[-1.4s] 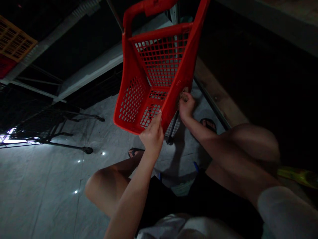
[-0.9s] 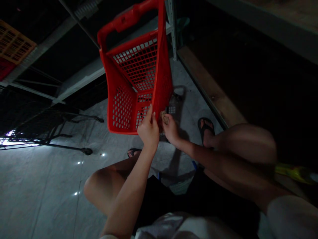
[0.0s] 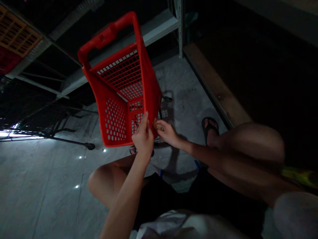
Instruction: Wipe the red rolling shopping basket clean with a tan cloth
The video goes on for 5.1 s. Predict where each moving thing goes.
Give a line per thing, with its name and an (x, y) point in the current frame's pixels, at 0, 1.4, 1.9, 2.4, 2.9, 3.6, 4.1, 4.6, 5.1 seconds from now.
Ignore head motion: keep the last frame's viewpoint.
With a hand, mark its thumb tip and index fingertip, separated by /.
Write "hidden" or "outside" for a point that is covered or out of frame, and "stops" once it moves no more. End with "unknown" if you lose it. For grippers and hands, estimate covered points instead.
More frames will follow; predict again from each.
red rolling shopping basket: (127, 92) (136, 85) (144, 81) (148, 80) (154, 80) (153, 80) (152, 79) (153, 74) (158, 63)
tan cloth: (158, 125) (166, 103) (170, 111) (160, 134) (185, 97) (164, 132) (163, 131) (175, 117) (191, 97)
left hand: (147, 124)/(146, 113) (140, 132)/(143, 124) (144, 131)/(147, 124) (146, 131)/(150, 124) (147, 133)/(151, 127) (148, 132)/(152, 125) (149, 130)/(153, 124) (175, 115)/(171, 98) (158, 111)/(156, 110)
right hand: (157, 130)/(154, 125) (165, 103)/(166, 98) (168, 111)/(171, 105) (160, 133)/(161, 129) (184, 95)/(190, 90) (163, 127)/(165, 126) (164, 127)/(166, 124) unknown

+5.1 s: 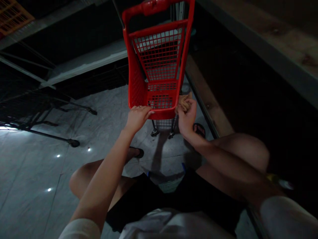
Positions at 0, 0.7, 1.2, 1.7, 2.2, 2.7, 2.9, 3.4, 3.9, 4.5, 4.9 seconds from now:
red rolling shopping basket: (158, 68) (158, 73) (140, 77) (129, 85) (130, 82) (132, 80) (130, 80) (130, 88) (123, 94) stops
tan cloth: (184, 102) (200, 107) (183, 110) (181, 100) (174, 108) (166, 116) (167, 115) (181, 102) (173, 122) (175, 110) (173, 112)
left hand: (153, 112)/(151, 111) (173, 116)/(170, 109) (173, 110)/(167, 111) (164, 116)/(161, 116) (162, 114)/(162, 108) (159, 112)/(154, 115) (163, 109)/(157, 113) (164, 125)/(159, 127) (160, 128)/(158, 130) (160, 126)/(157, 128) (161, 123)/(158, 125)
right hand: (179, 108)/(182, 103) (194, 110)/(198, 104) (181, 110)/(183, 106) (178, 105)/(180, 99) (173, 112)/(175, 107) (164, 120)/(165, 115) (166, 119)/(167, 114) (179, 105)/(181, 100) (171, 119)/(172, 115) (172, 113)/(173, 109) (173, 112)/(174, 107)

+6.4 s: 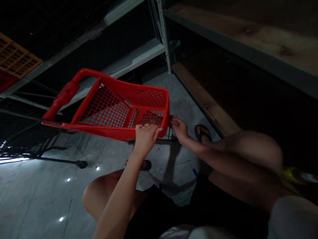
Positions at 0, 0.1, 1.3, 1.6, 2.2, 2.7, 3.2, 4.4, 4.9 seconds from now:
red rolling shopping basket: (118, 108) (117, 108) (114, 115) (113, 115) (111, 113) (114, 113) (119, 116) (124, 117) (125, 115)
tan cloth: (173, 122) (171, 127) (166, 127) (173, 109) (165, 107) (161, 109) (169, 103) (160, 113) (179, 92)
left hand: (161, 128)/(158, 132) (161, 124)/(158, 128) (165, 107)/(164, 110) (165, 105)/(167, 105) (126, 118)/(128, 114) (135, 113)/(135, 109) (145, 111)/(147, 105) (150, 110)/(151, 105) (150, 111)/(153, 105)
right hand: (173, 125)/(170, 120) (171, 129)/(169, 125) (166, 124)/(166, 122) (171, 111)/(171, 107) (167, 112)/(165, 107) (160, 112)/(159, 111) (168, 106)/(169, 99) (158, 114)/(157, 111) (178, 93)/(179, 88)

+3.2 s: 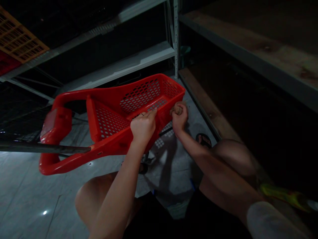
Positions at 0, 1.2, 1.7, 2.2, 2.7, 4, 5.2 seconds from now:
tan cloth: (176, 110) (167, 119) (187, 99) (173, 117) (188, 103) (172, 126) hidden
right hand: (174, 112)/(177, 105) (165, 120)/(164, 117) (187, 100)/(189, 96) (171, 117)/(171, 115) (189, 103)/(190, 98) (170, 125)/(171, 122) unknown

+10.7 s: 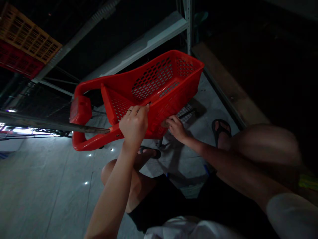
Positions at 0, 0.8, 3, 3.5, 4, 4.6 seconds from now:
red rolling shopping basket: (140, 98) (141, 98) (139, 102) (137, 103) (118, 109) (115, 117)
tan cloth: (165, 123) (176, 113) (170, 130) (165, 125) (158, 119) (133, 131)
left hand: (147, 109)/(147, 110) (147, 110)/(146, 110) (153, 109)/(154, 110) (155, 105)/(157, 106) (136, 145)/(140, 137) (108, 149)/(109, 142)
right hand: (170, 126)/(164, 126) (173, 121)/(169, 120) (169, 132)/(168, 126) unknown

